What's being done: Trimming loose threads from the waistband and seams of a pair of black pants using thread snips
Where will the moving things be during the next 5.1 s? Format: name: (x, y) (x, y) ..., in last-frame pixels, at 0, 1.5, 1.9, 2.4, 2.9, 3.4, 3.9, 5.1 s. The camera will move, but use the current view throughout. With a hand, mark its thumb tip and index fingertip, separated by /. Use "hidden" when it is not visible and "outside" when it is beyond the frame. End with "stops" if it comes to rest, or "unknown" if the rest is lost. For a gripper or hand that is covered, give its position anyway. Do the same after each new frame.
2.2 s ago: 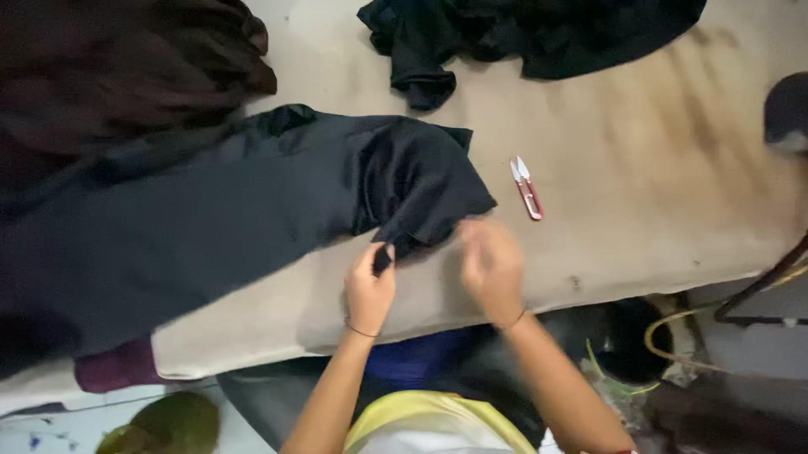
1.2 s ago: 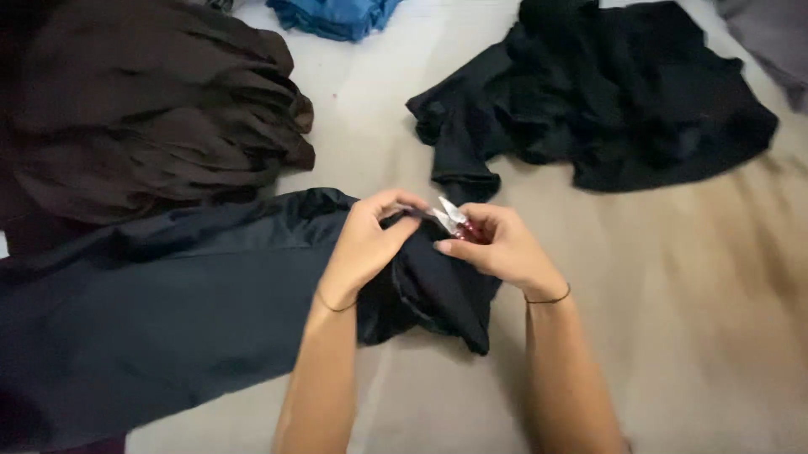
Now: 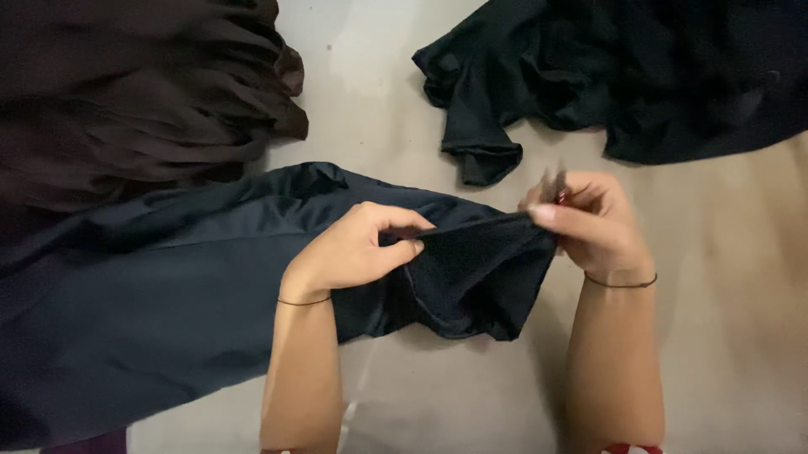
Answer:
black pants: (227, 288) (219, 289) (224, 278) (242, 278) (242, 271) (218, 282) (215, 283) (218, 273)
red-handled thread snips: (557, 194) (723, 151) (627, 164) (524, 245) (547, 201) (509, 226) (510, 226) (544, 185)
left hand: (416, 247)/(437, 242) (390, 203)/(401, 181) (430, 214)/(432, 224) (450, 229)/(460, 225) (476, 233)/(481, 233) (448, 206)/(455, 206) (454, 203)/(463, 205) (498, 450)/(539, 418)
right hand: (532, 210)/(531, 213) (685, 151)/(694, 169) (589, 156)/(581, 143) (472, 222)/(471, 217) (489, 198)/(491, 204) (494, 216)/(492, 241) (480, 219)/(490, 249) (495, 191)/(499, 191)

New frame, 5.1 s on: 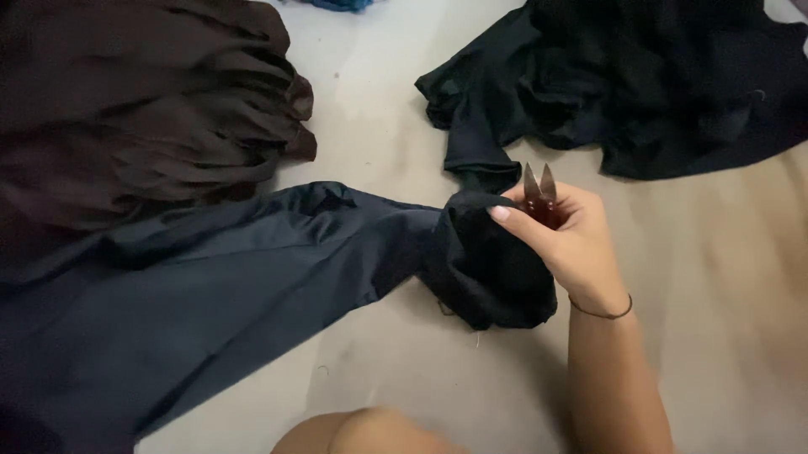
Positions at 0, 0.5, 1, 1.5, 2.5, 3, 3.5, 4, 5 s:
black pants: (230, 290) (241, 296) (248, 288) (245, 290) (247, 289) (245, 292) (239, 298) (243, 295) (246, 295)
red-handled thread snips: (542, 204) (550, 207) (541, 227) (521, 222) (522, 229) (517, 219) (531, 273) (518, 224) (507, 244)
left hand: outside/(544, 434) (465, 217)/(460, 217) (478, 236)/(485, 233) (446, 211)/(451, 210) (469, 224)/(473, 217) (464, 247)/(463, 234) (405, 235)/(417, 267) (442, 229)/(455, 215) (444, 244)/(468, 223)
right hand: (495, 210)/(500, 210) (505, 221)/(506, 205) (489, 225)/(490, 217) (496, 218)/(492, 204) (493, 220)/(489, 210) (479, 244)/(472, 219) (490, 234)/(523, 255) (523, 235)/(496, 207) (501, 244)/(490, 230)

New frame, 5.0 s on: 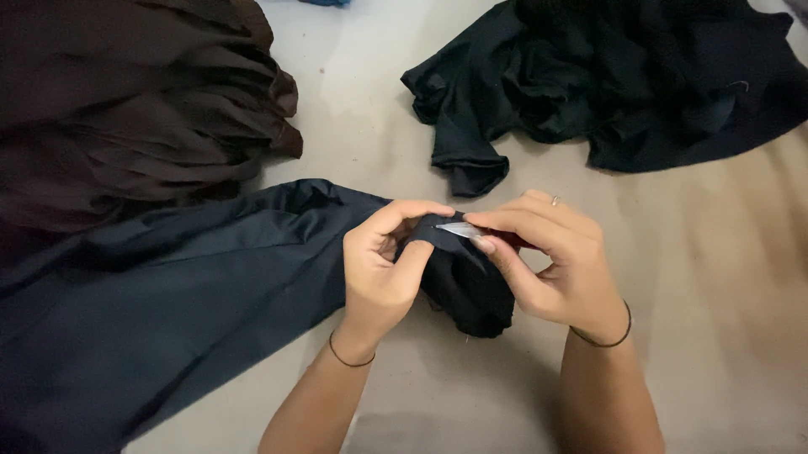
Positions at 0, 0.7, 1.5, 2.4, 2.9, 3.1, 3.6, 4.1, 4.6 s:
black pants: (225, 294) (222, 292) (221, 297) (222, 291) (227, 290) (229, 291) (227, 294) (232, 319) (242, 325)
red-handled thread snips: (487, 236) (573, 206) (678, 156) (550, 221) (579, 203) (680, 169) (645, 169) (661, 196) (677, 220)
left hand: (426, 237)/(449, 216) (437, 250)/(451, 219) (397, 234)/(370, 225) (425, 235)/(396, 230) (445, 274)/(441, 257) (459, 274)/(449, 263) (437, 260)/(415, 256) (438, 224)/(445, 231) (483, 244)/(482, 232)
right hand: (482, 236)/(470, 222) (517, 198)/(536, 186) (628, 156)/(623, 142) (497, 215)/(497, 216) (519, 202)/(537, 204) (604, 173)/(620, 174) (583, 177)/(595, 168) (787, 361)/(805, 346) (620, 223)/(608, 220)

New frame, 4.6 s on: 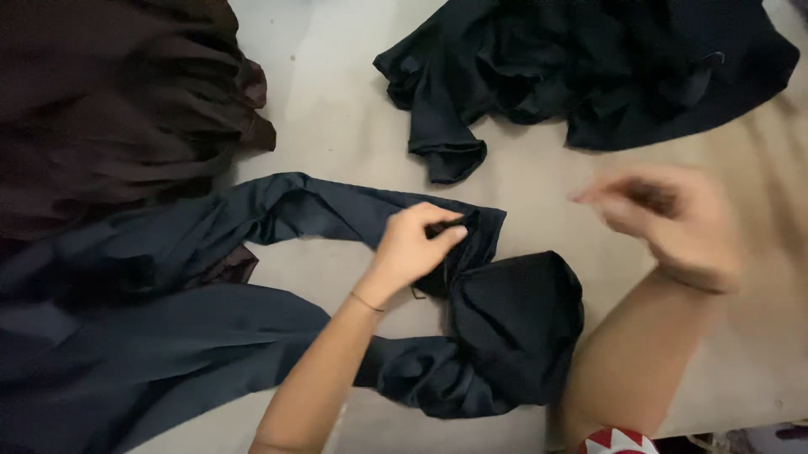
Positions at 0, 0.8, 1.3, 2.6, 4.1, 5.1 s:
black pants: (221, 322) (188, 329) (188, 322) (191, 321) (189, 318) (194, 314)
red-handled thread snips: (650, 195) (525, 175) (482, 216) (507, 207) (566, 157) (529, 189)
left hand: (463, 229)/(462, 217) (385, 217)/(396, 220) (394, 214)/(409, 217) (403, 213)/(414, 205) (388, 214)/(393, 223) (428, 259)/(419, 246)
right hand: (596, 201)/(583, 199) (488, 190)/(489, 178) (456, 225)/(454, 185) (445, 224)/(458, 188) (525, 174)/(531, 185) (476, 201)/(484, 207)

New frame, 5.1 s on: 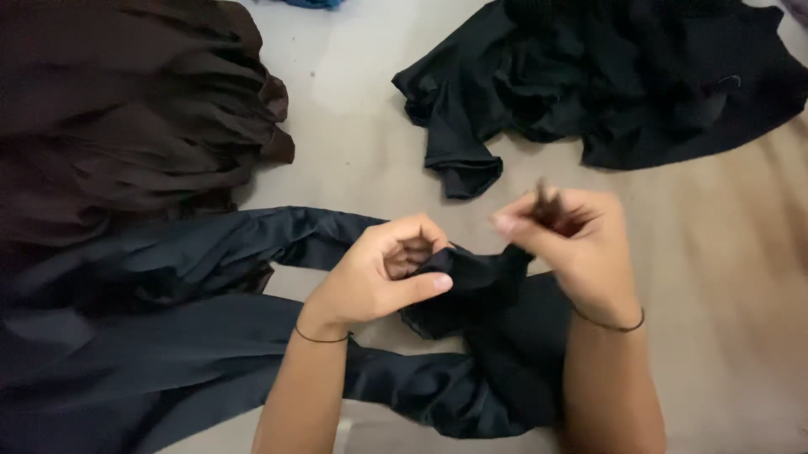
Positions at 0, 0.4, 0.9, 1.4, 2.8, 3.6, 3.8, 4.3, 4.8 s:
black pants: (217, 330) (219, 330) (217, 331) (211, 332) (212, 336) (214, 335) (211, 336) (206, 339) (201, 344)
red-handled thread snips: (550, 212) (653, 174) (564, 194) (510, 279) (479, 250) (482, 253) (487, 252) (642, 160) (679, 154)
left hand: (450, 280)/(441, 266) (416, 249)/(413, 235) (436, 242)/(457, 253) (415, 262)/(413, 278) (390, 242)/(381, 240) (399, 249)/(391, 248) (402, 243)/(396, 232) (374, 218)/(389, 203) (345, 209)/(358, 227)
right hand: (497, 222)/(505, 228) (590, 175)/(584, 177) (523, 198)/(526, 211) (486, 289)/(478, 269) (456, 257)/(468, 240) (464, 250)/(469, 245) (426, 316)/(446, 229) (598, 183)/(598, 169) (656, 171)/(640, 174)

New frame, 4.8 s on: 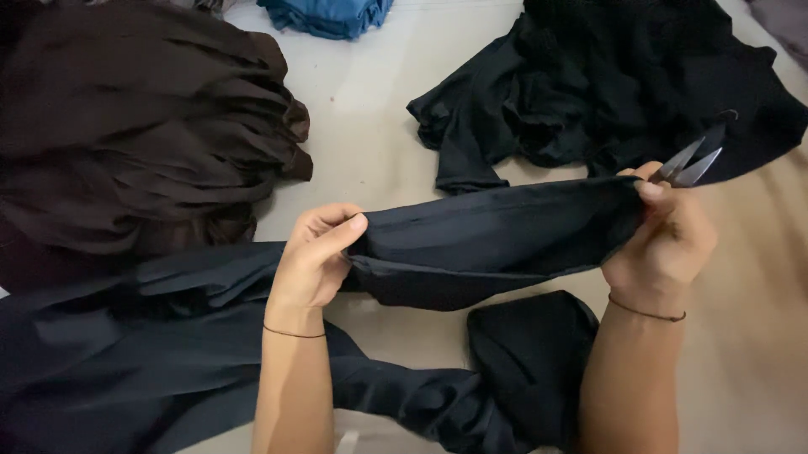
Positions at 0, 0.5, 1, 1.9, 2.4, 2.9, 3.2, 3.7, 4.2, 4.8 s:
black pants: (227, 338) (227, 335) (232, 333) (232, 333) (230, 334) (232, 340) (232, 341) (233, 339) (238, 332) (257, 355)
red-handled thread snips: (672, 177) (657, 177) (514, 254) (538, 249) (586, 212) (668, 179) (659, 183) (628, 242) (647, 177) (504, 212)
left hand: (362, 219)/(374, 235) (365, 214)/(385, 212) (410, 237)/(416, 250) (420, 240)/(431, 245) (400, 257)/(409, 223) (367, 224)/(368, 247) (351, 204)/(347, 203) (341, 252)/(324, 245) (346, 184)/(316, 241) (206, 276)/(266, 295)
right hand: (651, 192)/(637, 194) (621, 187)/(620, 186) (498, 257)/(505, 227) (491, 274)/(511, 202) (532, 201)/(540, 197) (610, 182)/(626, 183) (604, 187)/(614, 191) (635, 218)/(627, 242) (600, 196)/(607, 185) (458, 248)/(485, 165)

